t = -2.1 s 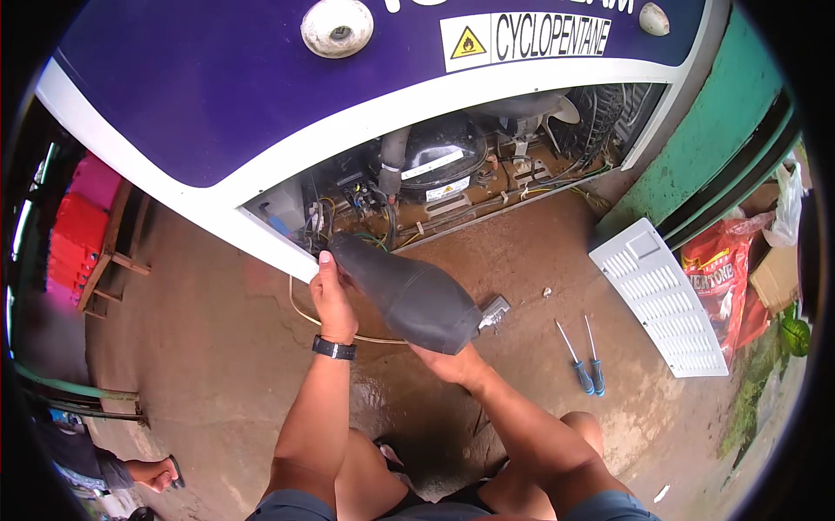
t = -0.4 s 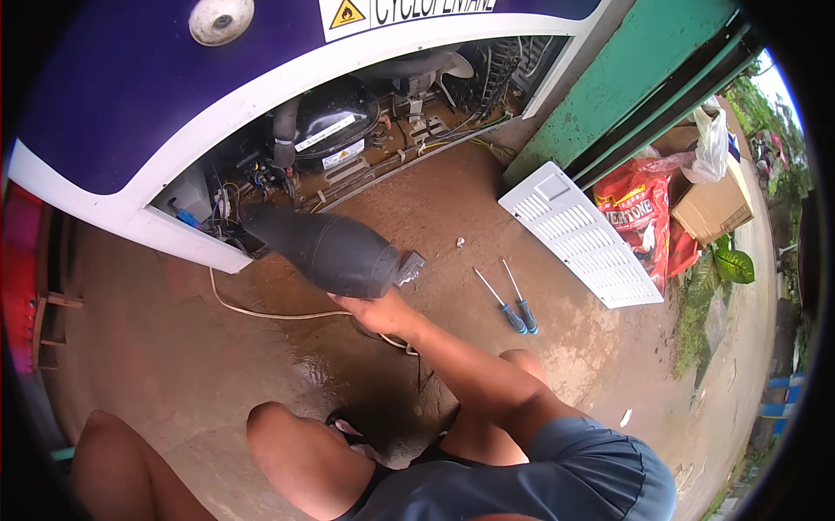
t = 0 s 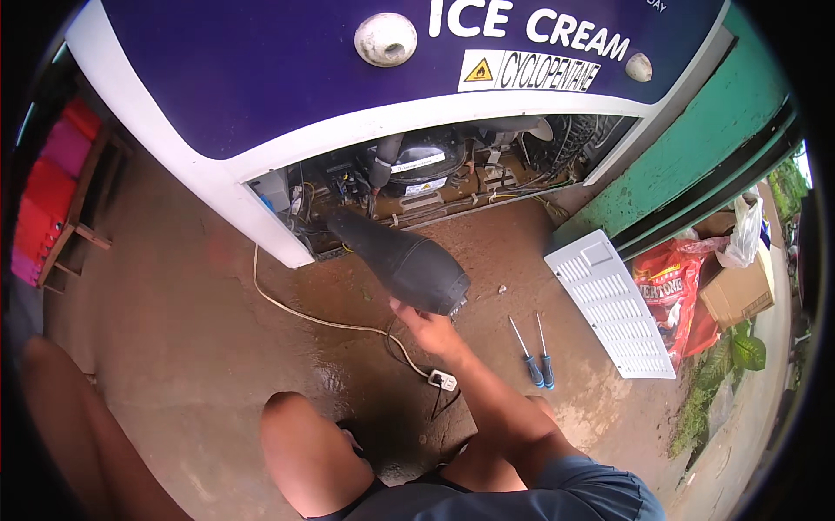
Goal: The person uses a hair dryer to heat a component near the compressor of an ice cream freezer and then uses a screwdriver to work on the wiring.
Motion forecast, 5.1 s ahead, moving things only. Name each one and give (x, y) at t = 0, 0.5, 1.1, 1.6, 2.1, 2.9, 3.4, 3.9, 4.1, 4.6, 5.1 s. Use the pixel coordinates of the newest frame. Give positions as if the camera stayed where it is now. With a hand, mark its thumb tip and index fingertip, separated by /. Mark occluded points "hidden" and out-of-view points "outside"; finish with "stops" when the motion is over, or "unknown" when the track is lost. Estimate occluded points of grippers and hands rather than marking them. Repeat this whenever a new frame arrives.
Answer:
black hair dryer: (410, 266) (419, 260) (439, 258) (448, 261) (434, 267) (415, 268) (407, 274) (387, 284) (380, 283) (380, 283) (383, 261)
left hand: outside outside/(392, 508) outside/(399, 494) outside outside/(418, 510) outside/(464, 499) unknown
right hand: (394, 302)/(393, 284) (404, 292)/(402, 279) (425, 293)/(423, 295) (428, 299)/(428, 296) (420, 305)/(417, 294) (403, 315)/(400, 290) (397, 311)/(397, 295) (375, 326)/(380, 292) (371, 325)/(376, 293) (372, 324)/(378, 295) (374, 304)/(373, 282)

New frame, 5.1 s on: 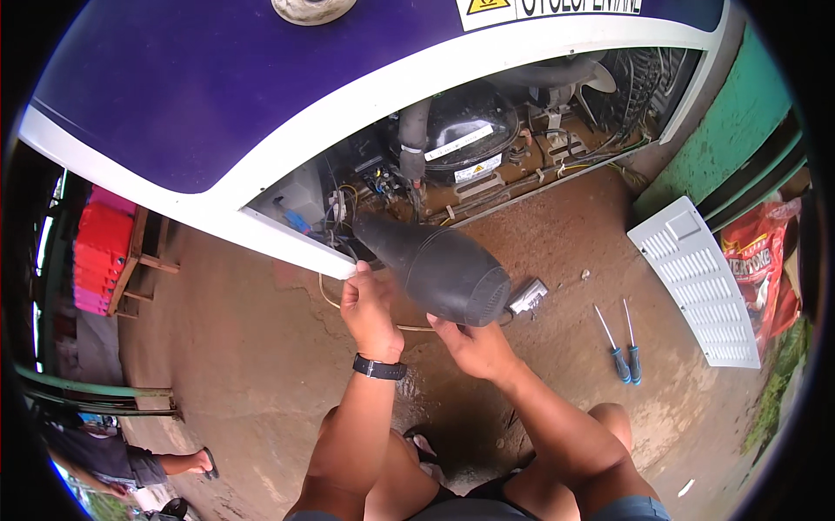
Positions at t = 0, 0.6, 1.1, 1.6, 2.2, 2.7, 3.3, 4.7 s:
black hair dryer: (438, 270) (434, 271) (437, 276) (426, 268) (421, 288) (415, 293) (437, 281) (430, 246)
left hand: (358, 266)/(370, 277) (356, 264)/(370, 268) (361, 258)/(375, 266) (365, 264)/(371, 256) (351, 267)/(372, 252) (347, 265)/(379, 251) (344, 259)/(371, 261) (338, 263)/(372, 265)
right hand: (431, 320)/(430, 294) (430, 321)/(427, 297) (431, 331)/(431, 288) (419, 325)/(417, 280) (423, 340)/(409, 324) (414, 348)/(418, 287) (452, 332)/(449, 297) (414, 302)/(417, 276)

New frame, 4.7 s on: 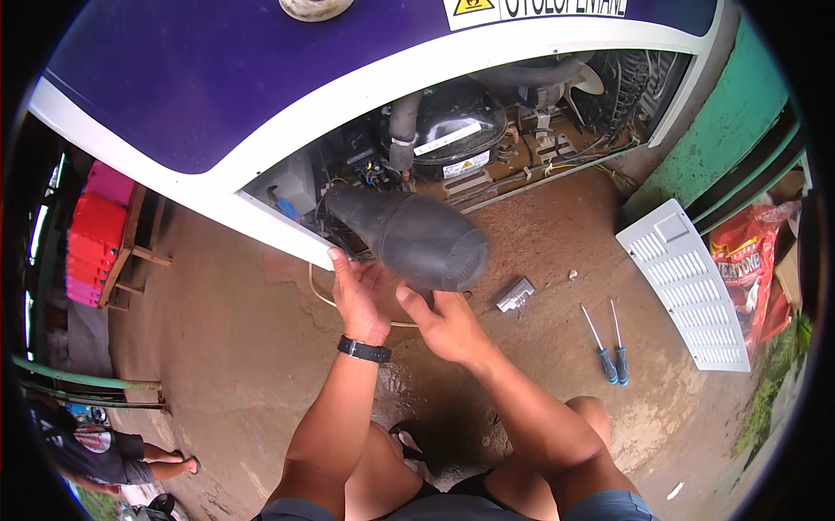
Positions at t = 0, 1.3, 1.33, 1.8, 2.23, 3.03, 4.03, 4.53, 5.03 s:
black hair dryer: (417, 238) (395, 251) (395, 251) (404, 233) (405, 228) (413, 221) (508, 204) (506, 220) (496, 236)
left hand: (328, 254)/(361, 257) (335, 260)/(359, 251) (337, 260)/(360, 251) (329, 253)/(360, 241) (329, 252)/(358, 250) (362, 262)/(375, 273) (308, 195)/(310, 192) (326, 199)/(323, 192) (318, 200)/(330, 189)
right hand: (401, 292)/(404, 268) (383, 315)/(375, 295) (383, 315)/(376, 295) (395, 297)/(396, 273) (397, 301)/(399, 274) (404, 297)/(405, 275) (502, 292)/(501, 245) (495, 305)/(492, 292) (470, 324)/(471, 295)

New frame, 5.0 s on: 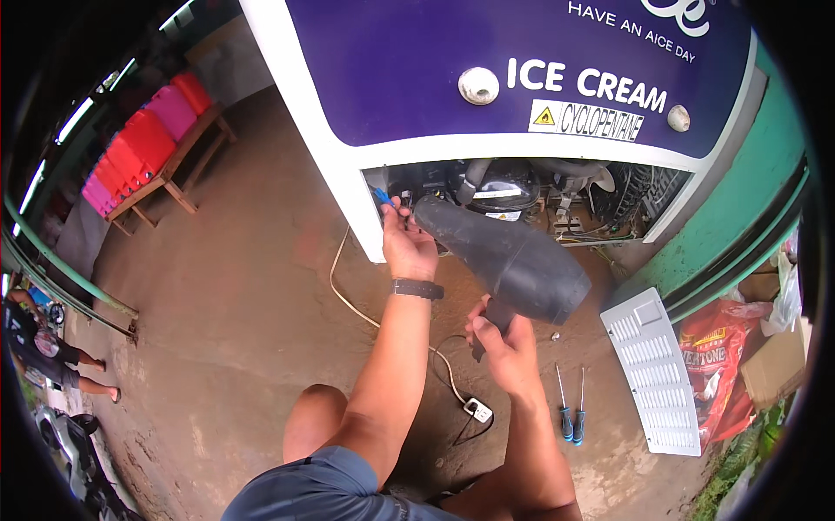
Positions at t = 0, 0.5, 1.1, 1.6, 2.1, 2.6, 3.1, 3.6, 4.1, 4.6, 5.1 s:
black hair dryer: (513, 264) (513, 260) (502, 252) (477, 246) (473, 237) (466, 240) (453, 269) (476, 259) (482, 255) (459, 272) (452, 277)
left hand: (387, 204)/(399, 200) (391, 203)/(396, 202) (393, 209)/(400, 209) (397, 215)/(408, 209) (410, 234)/(397, 214) (401, 277)/(398, 251) (385, 264)/(386, 249) (397, 257)/(408, 249) (405, 255)/(392, 253) (383, 247)/(355, 235) (385, 249)/(355, 234)
right hand: (478, 321)/(483, 302) (476, 315)/(481, 301) (470, 307)/(475, 293) (451, 302)/(452, 296) (446, 291)/(460, 268) (452, 296)/(461, 274) (442, 315)/(447, 300) (451, 309)/(455, 298) (474, 306)/(479, 290) (447, 311)/(449, 303) (439, 320)/(441, 306)

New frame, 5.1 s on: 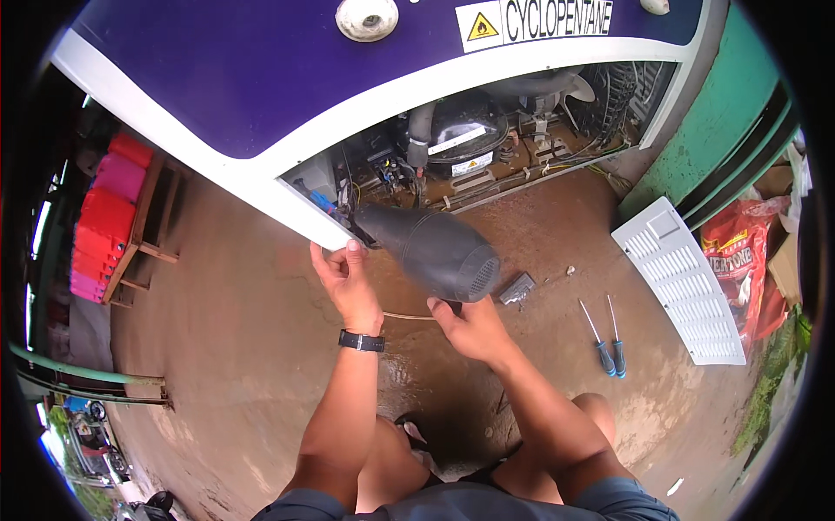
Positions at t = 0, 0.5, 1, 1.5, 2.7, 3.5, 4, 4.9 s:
black hair dryer: (436, 251) (439, 262) (445, 272) (446, 264) (576, 214) (531, 225) (545, 202) (569, 200)
left hand: (353, 243)/(318, 236) (372, 240)/(316, 238) (370, 245)/(309, 244) (372, 248)/(312, 245) (361, 249)/(307, 243) (366, 249)/(312, 243) (371, 249)/(314, 243) (379, 251)/(322, 242)
right hand: (437, 304)/(434, 287) (439, 311)/(436, 281) (447, 313)/(456, 279) (447, 308)/(448, 277) (555, 257)/(552, 240) (563, 254)/(559, 228) (596, 218)/(573, 190) (573, 230)/(577, 195)

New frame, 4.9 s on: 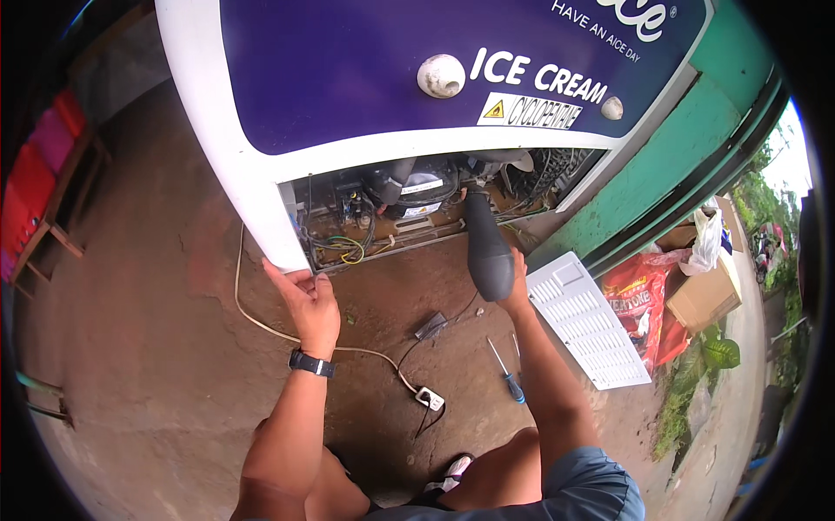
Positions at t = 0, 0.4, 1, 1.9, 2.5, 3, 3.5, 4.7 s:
black hair dryer: (488, 250) (489, 249) (475, 252) (458, 250) (470, 254) (474, 251) (470, 252) (446, 262)
left hand: (321, 279)/(263, 262) (318, 280)/(265, 259) (314, 284)/(266, 258) (312, 284)/(264, 257) (311, 283)/(262, 256) (315, 286)/(268, 261) (335, 300)/(312, 290) (427, 332)/(413, 312)
right hand: (489, 276)/(496, 246) (488, 271)/(500, 239) (477, 284)/(483, 261) (442, 277)/(455, 253) (442, 277)/(445, 269) (440, 280)/(447, 269) (449, 288)/(456, 268) (428, 293)/(437, 270)

